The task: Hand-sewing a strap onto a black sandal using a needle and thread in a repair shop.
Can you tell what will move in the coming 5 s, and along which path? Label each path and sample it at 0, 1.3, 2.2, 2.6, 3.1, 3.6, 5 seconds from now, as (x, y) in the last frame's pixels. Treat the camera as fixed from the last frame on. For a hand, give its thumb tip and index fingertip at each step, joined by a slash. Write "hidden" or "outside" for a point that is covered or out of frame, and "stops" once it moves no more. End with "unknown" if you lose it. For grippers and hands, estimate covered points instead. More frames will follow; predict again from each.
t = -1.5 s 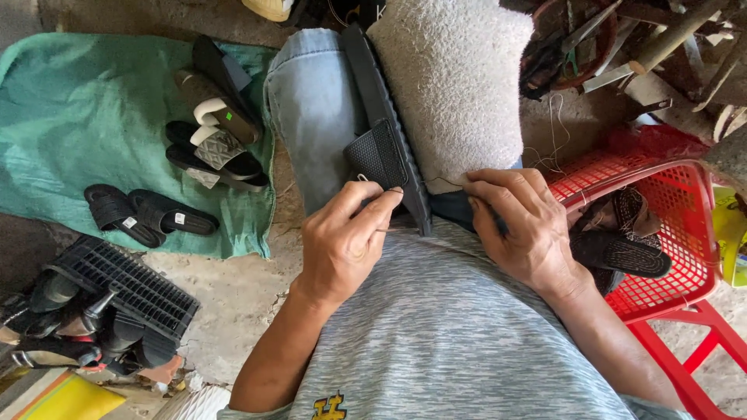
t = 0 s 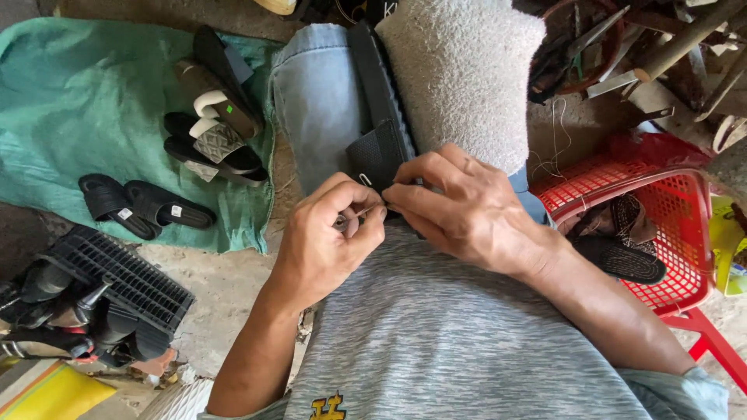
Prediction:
black slide sandal: (383, 123) (378, 64) (391, 133) (386, 130) (391, 133) (392, 134) (375, 154)
sewing awl needle: (356, 216) (392, 207) (339, 237) (346, 261) (362, 264) (357, 259) hidden
thin black thread: (386, 207) hidden (521, 210) (394, 238) (409, 234) (439, 190) hidden
left hand: (382, 211)/(376, 213) (378, 168)/(386, 157) (382, 236)/(385, 230) (383, 251)/(386, 245) (398, 260)/(399, 258) (400, 252)/(400, 249) outside
right hand: (397, 202)/(387, 190) (350, 145)/(350, 142) (532, 225)/(562, 259) (526, 216)/(531, 253) (442, 200)/(430, 182) (445, 216)/(433, 188) (460, 206)/(450, 162)

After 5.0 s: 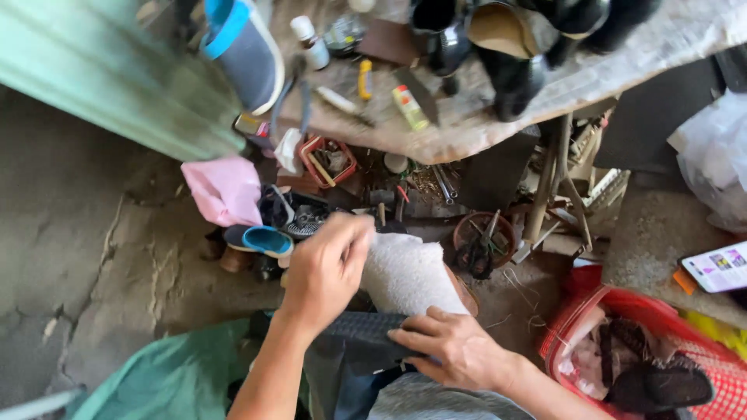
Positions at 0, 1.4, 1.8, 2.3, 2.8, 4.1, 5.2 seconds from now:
black slide sandal: (344, 344) (364, 339) (369, 345) (379, 343) (366, 346) (362, 342) (368, 333)
white lighter with orange top: (410, 107) (290, 346) (310, 351) (314, 351) (309, 353) (311, 348) (377, 375)
sewing awl needle: hidden hidden (282, 379) (293, 384) (306, 389) (308, 388) hidden
left hand: (363, 233)/(370, 237) (297, 336)/(321, 375) (311, 358)/(313, 348) (323, 362)/(322, 345) (325, 359)/(326, 343) (328, 362)/(328, 342) (379, 384)/(398, 392)
right hand: (407, 361)/(389, 335) (398, 332)/(392, 310) (461, 286)/(469, 269) (440, 367)/(437, 357) (394, 362)/(380, 349) (433, 367)/(423, 361) (427, 415)/(420, 406)

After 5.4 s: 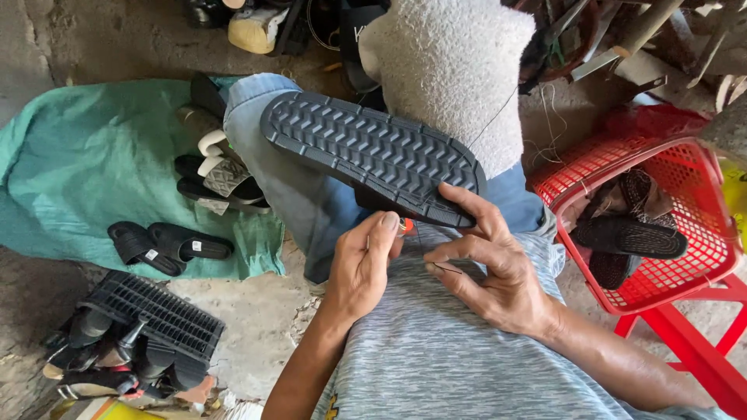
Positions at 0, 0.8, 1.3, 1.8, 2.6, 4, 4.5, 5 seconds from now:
black slide sandal: (373, 157) (374, 158) (373, 157) (373, 158) (376, 163) (270, 201) (281, 150) (242, 128)
white lighter with orange top: (402, 229) (400, 232) (404, 234) (403, 234) (359, 214) (298, 291) (291, 269) (266, 232)
left hand: (389, 218)/(402, 252) (395, 226)/(393, 249) (397, 216)/(388, 252) (396, 215)/(393, 251) (396, 206)/(362, 228) (350, 256)/(314, 258) (339, 255)/(315, 259) (312, 210)/(277, 225)
right hand: (437, 268)/(431, 259) (436, 269)/(426, 258) (434, 269)/(421, 258) (435, 268)/(421, 257) (519, 186)/(514, 186) (421, 231)/(382, 123) (404, 247)/(431, 123) (405, 217)/(407, 170)

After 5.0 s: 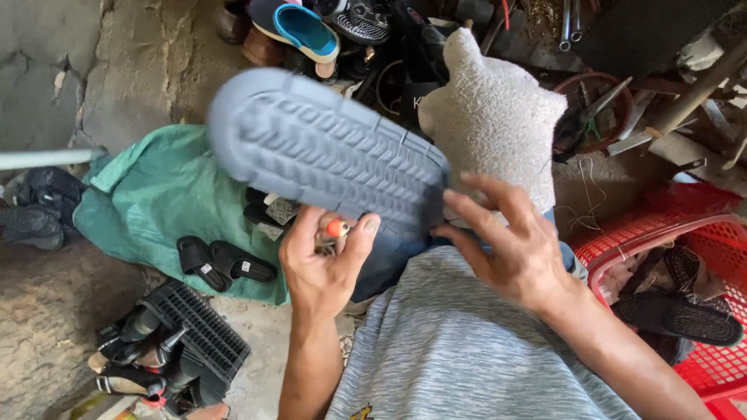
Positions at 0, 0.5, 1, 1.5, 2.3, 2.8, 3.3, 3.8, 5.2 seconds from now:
black slide sandal: (333, 152) (498, 184) (485, 158) (484, 146) (495, 145) (496, 145) (500, 142) (499, 152) (435, 241)
white lighter with orange top: (335, 231) (448, 208) (372, 207) (370, 191) (435, 185) (435, 183) (379, 179) (381, 197) (277, 242)
left hand: (372, 218)/(343, 227) (452, 216)/(436, 201) (415, 226)/(392, 164) (399, 193)/(379, 178) (423, 176)/(441, 194) (421, 174)/(449, 188) (443, 181)/(371, 145) (414, 192)/(402, 176) (322, 229)/(315, 218)
right hand: (445, 238)/(451, 197) (459, 265)/(422, 258) (471, 216)/(456, 211) (469, 216)/(455, 208) (474, 216)/(458, 207) (477, 211)/(464, 204) (494, 201)/(478, 200) (524, 194)/(498, 198) (505, 248)/(495, 177)

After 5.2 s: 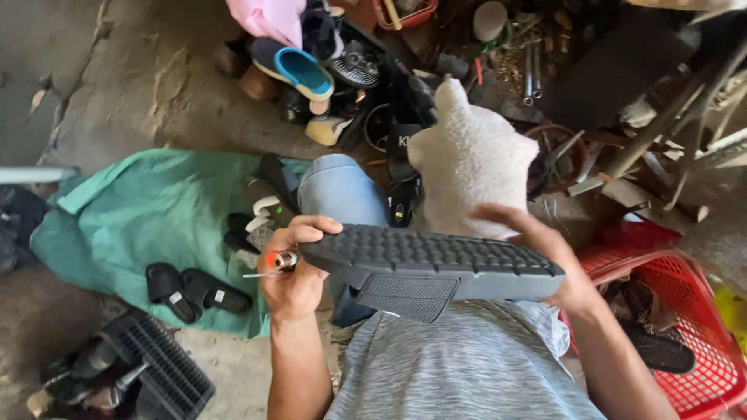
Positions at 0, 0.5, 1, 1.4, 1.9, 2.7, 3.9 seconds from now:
black slide sandal: (430, 264) (431, 288) (469, 238) (482, 237) (470, 229) (380, 268) (399, 212)
white lighter with orange top: (280, 260) (311, 252) (429, 119) outside hidden hidden hidden
sewing awl needle: (266, 274) hidden hidden hidden hidden (343, 274) (377, 218)
left hand: (324, 249)/(318, 238) (348, 256)/(362, 241) (448, 127)/(446, 116) outside (337, 185)/(328, 173) (356, 286)/(349, 270) (354, 246)/(368, 220)
right hand: (493, 271)/(481, 207) (484, 309)/(431, 232) (482, 241)/(466, 202) (496, 230)/(466, 196) (468, 237)/(460, 189) (376, 315)/(394, 230) (398, 245)/(414, 198)

